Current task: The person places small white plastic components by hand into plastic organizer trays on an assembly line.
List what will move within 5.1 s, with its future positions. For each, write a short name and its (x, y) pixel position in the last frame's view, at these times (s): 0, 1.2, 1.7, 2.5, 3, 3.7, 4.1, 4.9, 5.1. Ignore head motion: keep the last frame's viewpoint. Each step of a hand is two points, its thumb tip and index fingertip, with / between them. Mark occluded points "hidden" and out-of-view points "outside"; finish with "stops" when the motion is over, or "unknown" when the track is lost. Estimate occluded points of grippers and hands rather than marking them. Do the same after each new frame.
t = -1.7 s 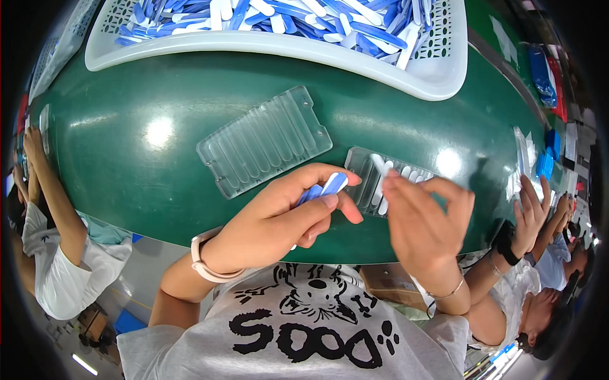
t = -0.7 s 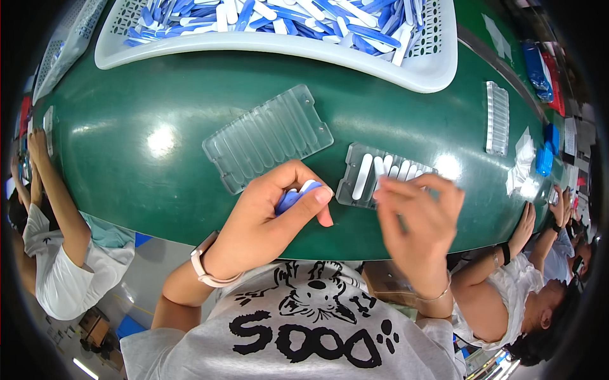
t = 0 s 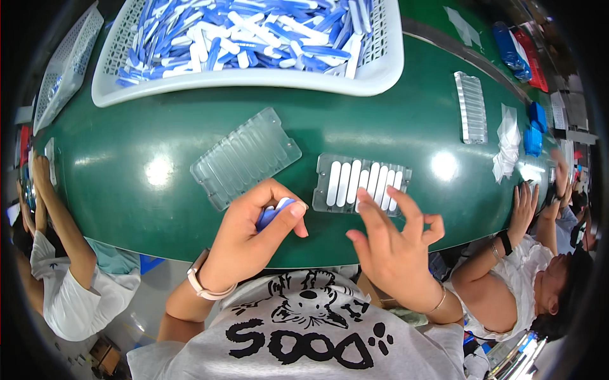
clear plastic slotted tray: (363, 186) (354, 190) (349, 191) (456, 198) stops
clear plastic slotted tray: (245, 158) (245, 158) (245, 158) (245, 158) (245, 163) (280, 196) (266, 191) stops
clear plastic slotted tray: (470, 107) (470, 107) (470, 107) (470, 107) (393, 114) (365, 207) (370, 194) (357, 195) (357, 195)
bunch of blue and white strips: (274, 213) (162, 191) (174, 184) (172, 171) (183, 159) (240, 156) (341, 215) (373, 209) (368, 200)
blue and white plastic strip: hidden hidden hidden hidden hidden hidden hidden (398, 201) (415, 192)
left hand: (299, 208)/(297, 215) (171, 173)/(179, 177) (186, 168)/(191, 168) (164, 149)/(176, 136) (193, 146)/(195, 140) (240, 155)/(241, 142) (343, 233)/(366, 207) (373, 215)/(384, 214) (367, 205)/(376, 205)
right hand: (360, 227)/(370, 203) (356, 241)/(382, 200) (358, 242)/(376, 196) (491, 169)/(484, 135) (405, 141)/(412, 90) (370, 238)/(371, 181) (379, 223)/(385, 187) (405, 201)/(404, 194) (423, 202)/(432, 193)

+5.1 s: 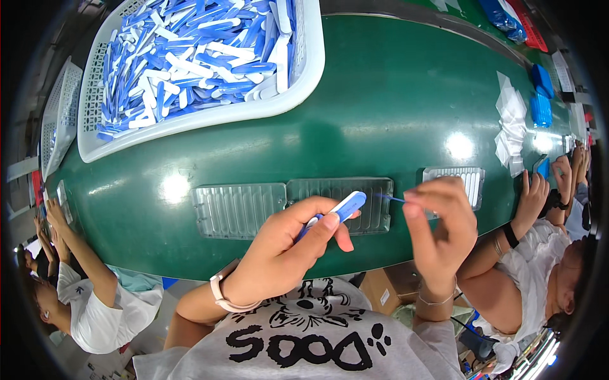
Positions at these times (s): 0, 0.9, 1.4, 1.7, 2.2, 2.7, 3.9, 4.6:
bunch of blue and white strips: (336, 213) (337, 236) (308, 213) (326, 225) (320, 218) (278, 218) (305, 225) (286, 217)
blue and white plastic strip: (392, 198) (376, 210) stops
blue and white plastic strip: hidden (361, 230) (367, 208) (366, 216) stops
blue and white plastic strip: hidden hidden hidden (345, 221) (362, 230) (341, 214) stops
blue and white plastic strip: hidden hidden hidden hidden hidden hidden (365, 204) (373, 217)
left hand: (333, 219)/(349, 215) (344, 240)/(350, 240) (307, 220)/(310, 221) (329, 232)/(332, 233) (325, 227)/(335, 227) (288, 215)/(294, 222) (333, 222)/(337, 212) (303, 210)/(317, 196)
right hand: (402, 208)/(410, 198) (373, 230)/(377, 225) (370, 241)/(372, 229) (375, 224)/(374, 214) (379, 229)/(388, 217) (341, 208)/(352, 183) (387, 203)/(378, 198) (362, 226)/(366, 212)

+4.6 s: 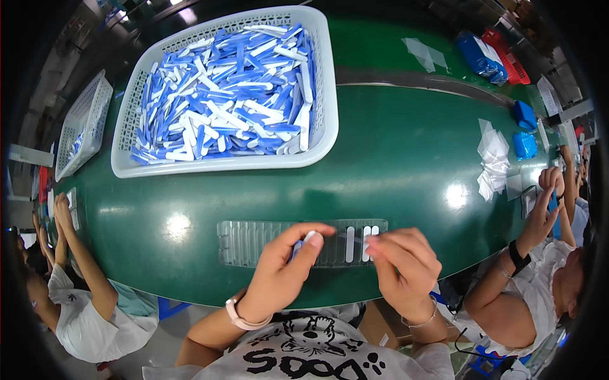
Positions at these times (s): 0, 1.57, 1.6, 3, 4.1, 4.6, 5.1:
bunch of blue and white strips: (302, 246) (326, 274) (311, 280) (292, 292) (282, 261) (278, 264) (285, 278)
blue and white plastic strip: (372, 243) (358, 242) stops
blue and white plastic strip: hidden (336, 274) (335, 277) hidden (341, 242) stops
blue and white plastic strip: hidden hidden hidden (309, 281) (331, 241) (335, 243) (321, 239)
blue and white plastic strip: hidden hidden hidden hidden hidden (294, 257) (340, 256)
left hand: (316, 240)/(327, 231) (325, 274)/(341, 258) (325, 275)/(341, 259) (318, 260)/(323, 291) (296, 255)/(311, 242) (294, 260)/(272, 214) (295, 276)/(306, 237)
right hand: (364, 253)/(367, 238) (344, 284)/(345, 274) (348, 285)/(347, 277) (328, 273)/(323, 263) (346, 259)/(352, 268) (338, 273)/(338, 260) (349, 254)/(347, 248)

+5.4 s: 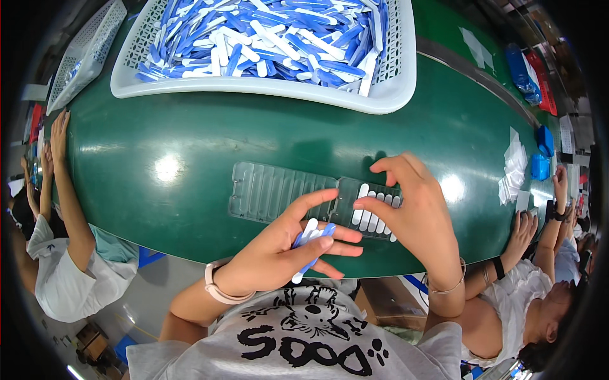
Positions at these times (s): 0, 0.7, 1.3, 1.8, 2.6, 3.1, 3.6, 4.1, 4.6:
bunch of blue and white strips: (310, 243) (303, 236) (292, 234) (284, 220) (270, 216) (255, 227) (253, 248) (260, 262) (274, 269)
blue and white plastic strip: hidden (353, 239) (353, 233) (350, 199) (352, 191) (352, 199) (346, 206) stops
blue and white plastic strip: hidden hidden hidden hidden (290, 209) (290, 213) (303, 245) (334, 209) (321, 198)
left hand: (332, 235)/(336, 193) (338, 235)/(339, 241) (327, 232)/(341, 234) (291, 223)/(312, 182) (281, 209)/(294, 192) (276, 225)/(284, 217) (284, 255)/(283, 256) (265, 273)/(299, 232) (273, 282)/(298, 253)
right hand: (368, 196)/(378, 180) (362, 247)/(353, 231) (365, 239)/(358, 223) (358, 251)/(353, 224) (353, 247)/(359, 223) (339, 246)/(356, 220) (312, 268)/(323, 244) (339, 219)/(332, 219) (320, 241)/(318, 229)

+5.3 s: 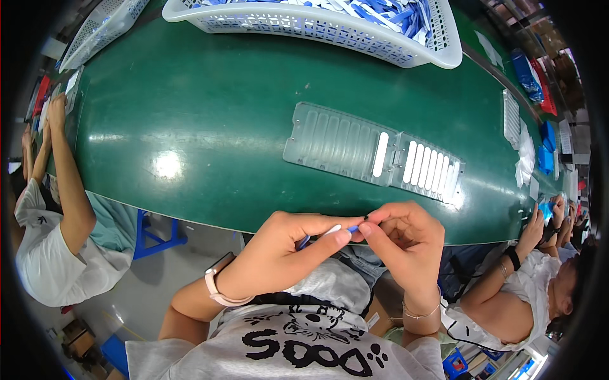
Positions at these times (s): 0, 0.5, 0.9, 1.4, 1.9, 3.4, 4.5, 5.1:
bunch of blue and white strips: (319, 237) (328, 220) (329, 217) (328, 224) (314, 198) (289, 201) (303, 192) (288, 191)
blue and white plastic strip: hidden hidden hidden (381, 208) (397, 148) (367, 139) stops
blue and white plastic strip: hidden hidden hidden hidden hidden (321, 229) (361, 132) (361, 132)
blue and white plastic strip: hidden hidden hidden hidden hidden hidden (339, 212) (374, 159)
left hand: (344, 240)/(361, 218) (338, 218)/(349, 190) (339, 212)/(351, 202) (347, 225)/(355, 220) (308, 186)/(324, 197) (307, 207)/(318, 213) (300, 192)/(310, 205) (293, 187)/(301, 144)
right hand: (365, 226)/(369, 219) (379, 225)/(382, 218) (385, 214)/(386, 206) (397, 200)/(398, 206) (404, 168)/(410, 155) (339, 243)/(342, 240) (350, 173)/(351, 152) (366, 179)/(363, 166)

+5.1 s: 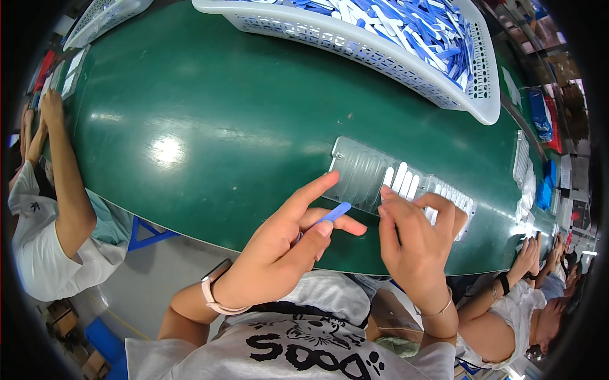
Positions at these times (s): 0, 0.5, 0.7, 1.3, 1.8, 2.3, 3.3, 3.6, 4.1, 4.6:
clear plastic slotted tray: (373, 179) (373, 179) (373, 179) (348, 171) (348, 176) (410, 186) (420, 185) stops
bunch of blue and white strips: (319, 224) (302, 237) (304, 244) hidden hidden (315, 229) (390, 222) (373, 209) (374, 232) (383, 231)
blue and white plastic strip: (334, 214) (400, 202) (383, 172) hidden hidden (437, 183) (437, 183) (437, 183) hidden hidden
blue and white plastic strip: hidden hidden hidden hidden hidden hidden (407, 234) (401, 258) (430, 177) (432, 177)
left hand: (326, 223)/(334, 176) (335, 235)/(339, 197) (316, 239)/(333, 185) (321, 204)/(321, 154) (301, 172)/(311, 145) (319, 193)/(336, 169) (393, 218)/(404, 166) (378, 206)/(390, 158) (377, 238)/(398, 173) (383, 239)/(390, 153)
right hand: (390, 215)/(391, 205) (393, 209)/(402, 201) (376, 210)/(384, 194) (339, 212)/(379, 149) (355, 222)/(387, 164) (415, 223)/(445, 175) (398, 265)/(413, 238) (397, 279)/(396, 282) (439, 177)/(445, 163) (396, 243)/(405, 224)

